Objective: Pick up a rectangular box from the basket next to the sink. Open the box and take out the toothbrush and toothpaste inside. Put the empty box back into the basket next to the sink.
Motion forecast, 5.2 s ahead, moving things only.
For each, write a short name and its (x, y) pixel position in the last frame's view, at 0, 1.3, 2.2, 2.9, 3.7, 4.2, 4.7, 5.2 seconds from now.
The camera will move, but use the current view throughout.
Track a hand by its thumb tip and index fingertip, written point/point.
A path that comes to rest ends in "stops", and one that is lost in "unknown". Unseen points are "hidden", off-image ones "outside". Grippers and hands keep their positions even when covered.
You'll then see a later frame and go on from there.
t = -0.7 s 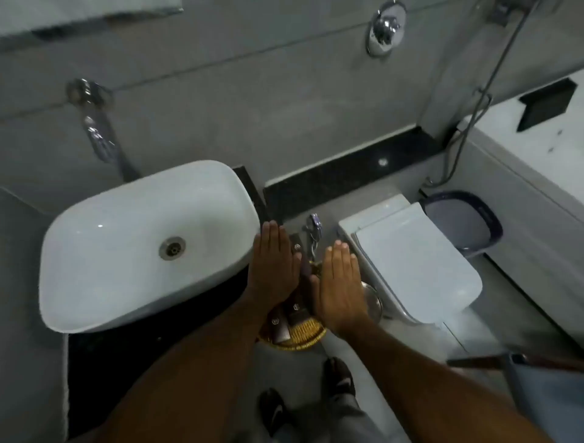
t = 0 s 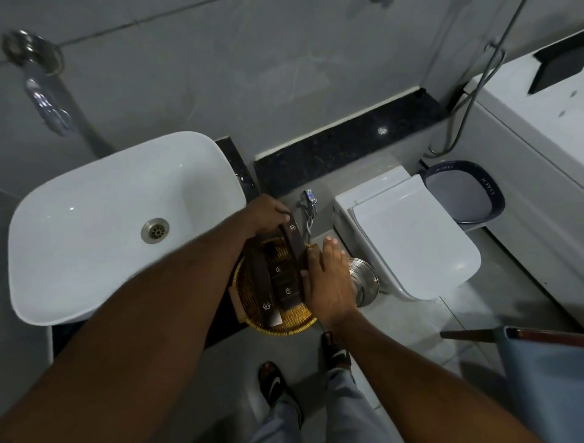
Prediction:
long dark brown box: (295, 242) outside outside (53, 0) (286, 54) (386, 233) (369, 289) (355, 285)
white toothbrush: hidden hidden hidden (92, 114) (174, 116) (362, 204) (344, 269) (354, 258)
small red and blue toothpaste tube: hidden hidden hidden (106, 112) (190, 177) (369, 229) (354, 286) (365, 275)
left hand: (287, 219)/(287, 215) outside outside (64, 74)/(105, 77) (178, 159)/(201, 151) (368, 235)/(377, 241) (353, 286)/(358, 286) (365, 276)/(370, 276)
right hand: (305, 273)/(312, 250) (175, 55)/(191, 15) (145, 23)/outside outside (313, 96)/(314, 65) (397, 266)/(390, 257) (377, 299)/(374, 300) (375, 290)/(369, 294)

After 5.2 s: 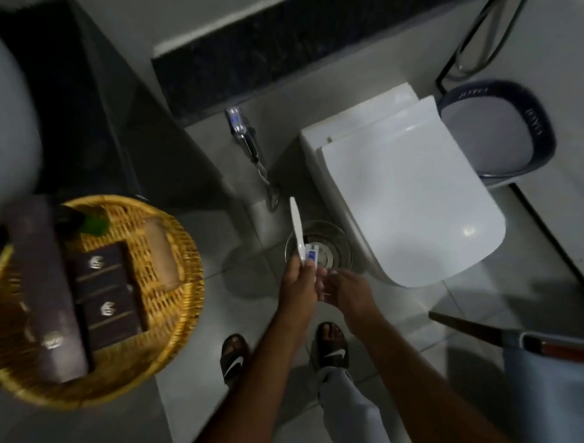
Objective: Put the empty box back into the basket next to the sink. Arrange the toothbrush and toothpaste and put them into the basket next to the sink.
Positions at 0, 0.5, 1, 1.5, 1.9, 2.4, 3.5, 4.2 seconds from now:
long dark brown box: (312, 262) (299, 254) stops
white toothbrush: (297, 230) outside outside (97, 261) (106, 250) (123, 237) (74, 275) (124, 261)
small red and blue toothpaste tube: (312, 258) (30, 241) outside outside outside outside (99, 278) (150, 299)
left hand: (311, 260)/(320, 260) (37, 260)/(66, 276) outside outside outside outside (57, 274)/(124, 235) (96, 191)/(115, 194)
right hand: (331, 279)/(323, 283) (102, 112)/(9, 157) outside (125, 360)/(120, 352) (127, 307)/(125, 298) (134, 292)/(147, 286) (103, 319)/(109, 302) (150, 340)/(178, 317)

